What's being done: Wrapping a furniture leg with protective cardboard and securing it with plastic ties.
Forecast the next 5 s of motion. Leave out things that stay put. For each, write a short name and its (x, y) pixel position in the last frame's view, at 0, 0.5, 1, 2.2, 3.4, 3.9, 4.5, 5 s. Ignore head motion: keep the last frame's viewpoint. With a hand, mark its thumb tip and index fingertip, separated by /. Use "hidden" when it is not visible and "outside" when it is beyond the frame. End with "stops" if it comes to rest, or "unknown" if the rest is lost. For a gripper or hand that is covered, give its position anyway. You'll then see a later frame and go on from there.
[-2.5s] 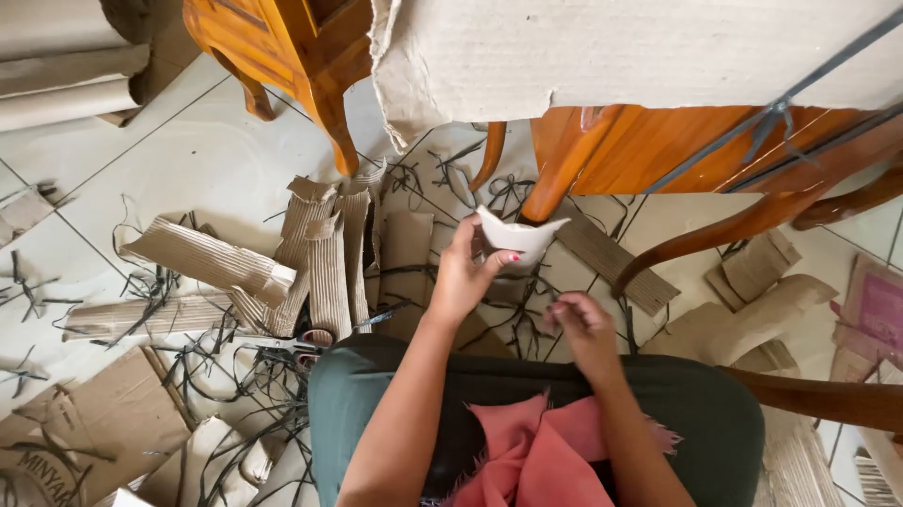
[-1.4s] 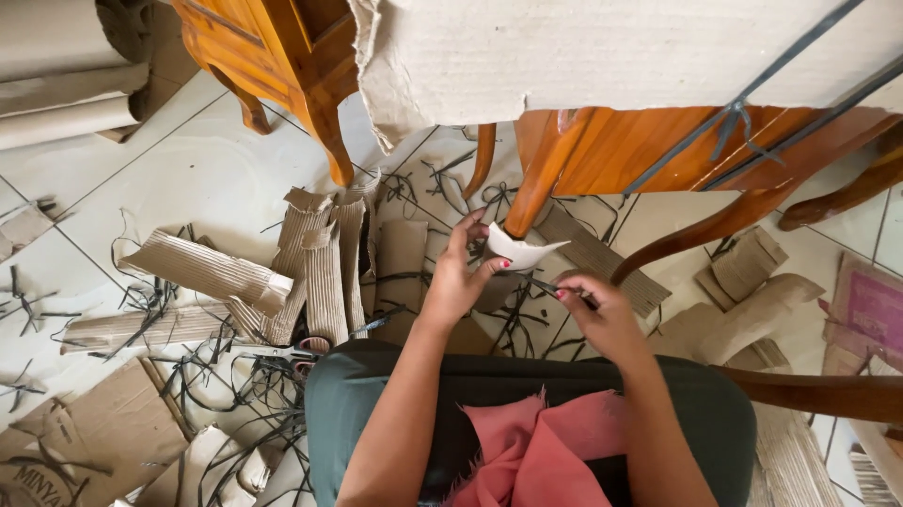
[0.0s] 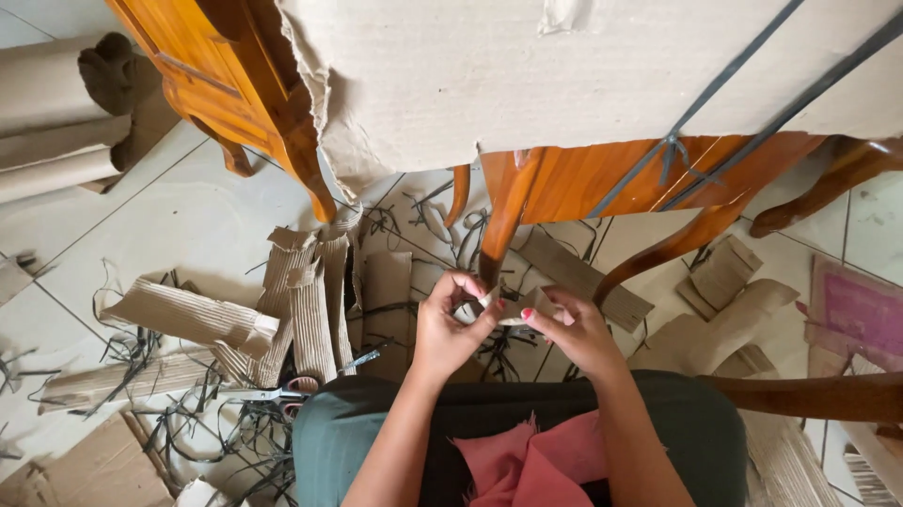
small corrugated cardboard sheet: (515, 310) (522, 285) (484, 263) (478, 270) (488, 244) (489, 245) (486, 240) (476, 243)
dark plastic tie: hidden hidden hidden hidden (434, 294) (511, 260) (537, 264) (529, 251)
left hand: (497, 303)/(474, 294) (496, 288)/(488, 283) (481, 249)/(469, 227) (484, 231)/(495, 244) (476, 263)/(473, 241) (518, 278)/(521, 279) (490, 261)/(503, 260) (504, 261)/(513, 251)
right hand: (524, 312)/(526, 299) (530, 280)/(545, 276) (519, 256)/(531, 239) (528, 241)/(520, 231) (496, 241)/(515, 242) (528, 240)/(521, 252) (527, 252)/(516, 241) (508, 309)/(489, 294)

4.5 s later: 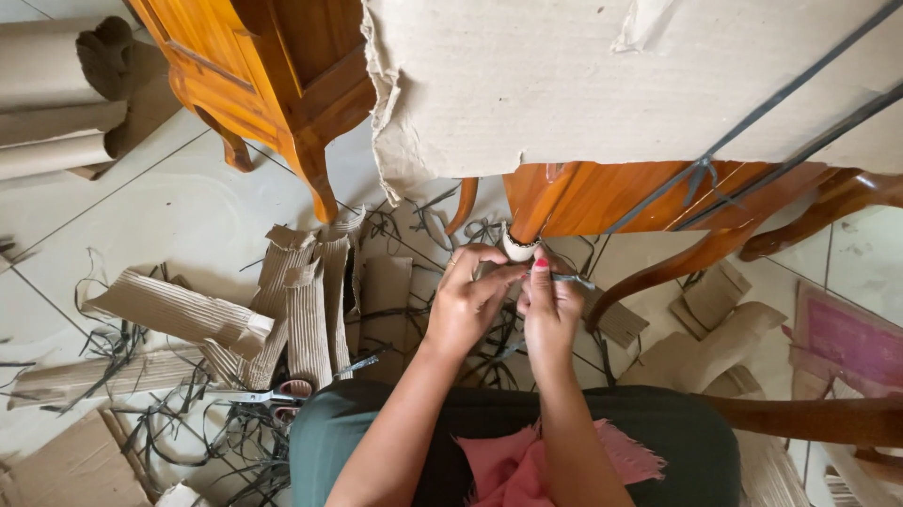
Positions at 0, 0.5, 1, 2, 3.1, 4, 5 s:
small corrugated cardboard sheet: (516, 252) (515, 258) (505, 272) stops
dark plastic tie: (553, 277) (549, 265) (462, 268) (480, 289) (480, 234) (494, 256) (495, 265)
left hand: (508, 272)/(522, 272) (523, 273)/(535, 263) (519, 265)/(523, 273) (508, 273)/(468, 235) (500, 259)/(476, 242) (426, 265)/(434, 284) (418, 314)/(409, 333)
right hand: (542, 265)/(530, 253) (528, 321)/(511, 306) (532, 278)/(530, 276) (516, 262)/(506, 263) (515, 269)/(507, 276) (566, 257)/(575, 243) (570, 253)/(577, 248)

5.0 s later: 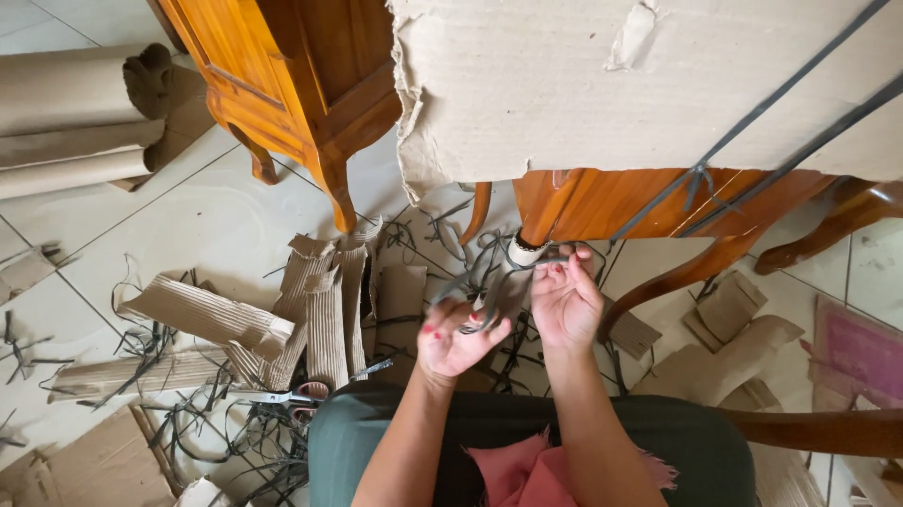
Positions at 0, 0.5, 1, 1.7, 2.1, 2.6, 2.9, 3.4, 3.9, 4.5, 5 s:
dark plastic tie: (505, 268) (513, 269) (515, 265) (513, 259) (515, 257) (517, 255) (504, 254) (507, 265) (506, 257) (489, 263) (533, 246)
left hand: (432, 312)/(423, 330) (509, 311)/(500, 250) (486, 260)/(502, 256) (481, 245)/(496, 245) (481, 242)/(496, 241) (486, 235)/(502, 241) (426, 253)/(474, 252) (532, 405)/(530, 336) (521, 286)/(499, 276) (529, 257)/(531, 258) (526, 257)/(527, 266)
right hand: (577, 257)/(584, 252) (576, 256)/(583, 250) (578, 264)/(592, 256) (580, 291)/(587, 262) (546, 266)/(534, 267) (548, 275)/(547, 287) (542, 270)/(540, 279) (536, 273)/(537, 282) (534, 271)/(534, 283) (531, 295)/(526, 289) (529, 264)/(529, 257)

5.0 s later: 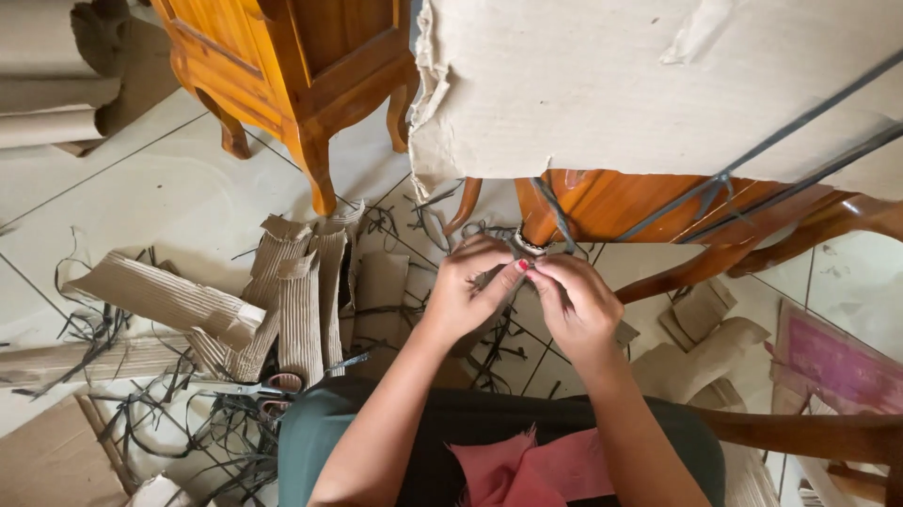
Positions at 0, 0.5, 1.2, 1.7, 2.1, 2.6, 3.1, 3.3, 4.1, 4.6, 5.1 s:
dark plastic tie: (536, 251) (536, 270) (530, 288) (527, 291) (514, 267) stops
left hand: (529, 262)/(529, 271) (522, 272)/(528, 256) (517, 279)/(510, 207) (517, 284)/(494, 216) (507, 286)/(498, 250) (485, 247)/(486, 240) (498, 250)/(495, 233) (499, 244)/(495, 241) (466, 370)/(440, 357) (505, 431)/(485, 412) (528, 351)/(523, 332)
right hand: (530, 269)/(532, 262) (530, 282)/(530, 276) (532, 264)/(522, 270) (531, 271)/(515, 276) (518, 281)/(522, 268) (542, 269)/(538, 268) (548, 276)/(548, 274) (542, 279)/(542, 277) (525, 359)/(528, 355) (507, 368)/(502, 366) (560, 337)/(554, 328)

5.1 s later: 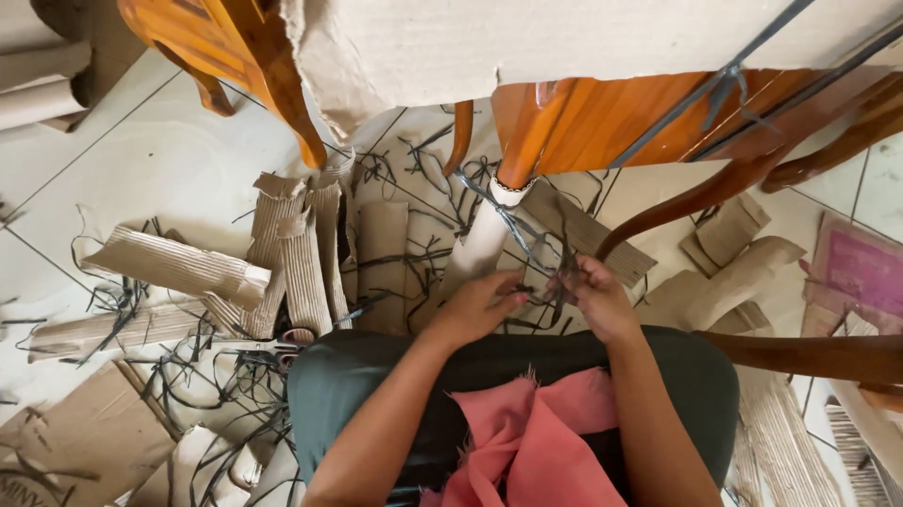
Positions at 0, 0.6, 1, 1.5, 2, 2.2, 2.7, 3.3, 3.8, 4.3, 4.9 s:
small corrugated cardboard sheet: (485, 235) (485, 235) (485, 235) (490, 223) (498, 219) stops
dark plastic tie: (559, 276) (546, 277) (540, 242) (543, 256) (546, 249) (538, 253) (486, 236) (477, 222) (494, 249) (494, 242) (496, 240)
left hand: (524, 294)/(521, 273) (547, 282)/(543, 279) (486, 258)/(466, 244) (506, 233)/(488, 215) (512, 235)/(499, 217) (515, 235)/(496, 215) (474, 242)/(495, 185) (459, 215)/(472, 213) (490, 248)/(501, 254) (489, 241)/(500, 252) (495, 245)/(503, 258)
right hand: (562, 275)/(557, 266) (558, 280)/(554, 257) (587, 281)/(581, 279) (536, 256)/(541, 234) (530, 237)/(534, 218) (517, 234)/(520, 223) (471, 234)/(499, 221) (487, 229)/(507, 220) (500, 241)/(494, 217) (513, 222)/(513, 225) (523, 222)/(515, 221)

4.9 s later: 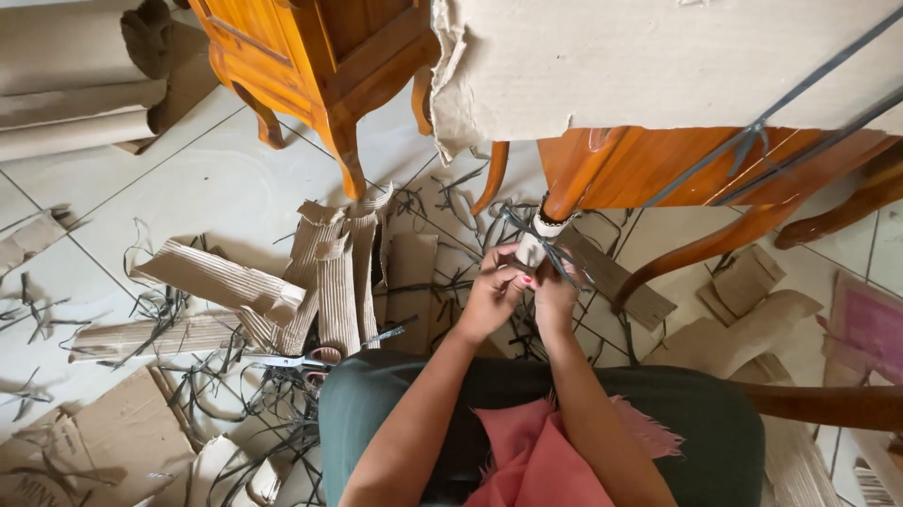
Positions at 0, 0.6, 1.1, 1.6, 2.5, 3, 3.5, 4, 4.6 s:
left hand: (528, 272)/(534, 284) (535, 271)/(533, 270) (532, 283)/(528, 273) (532, 284)/(533, 270) (522, 259)/(525, 281) (523, 273)/(506, 269) (526, 276)/(527, 268) (513, 275)/(523, 265) (538, 294)/(508, 271)
right hand: (548, 257)/(542, 255) (551, 294)/(550, 283) (534, 292)/(527, 287) (554, 292)/(534, 276) (541, 277)/(523, 273) (540, 281)/(533, 278) (536, 278)/(530, 271) (536, 280)/(536, 275) (538, 278)/(542, 278)

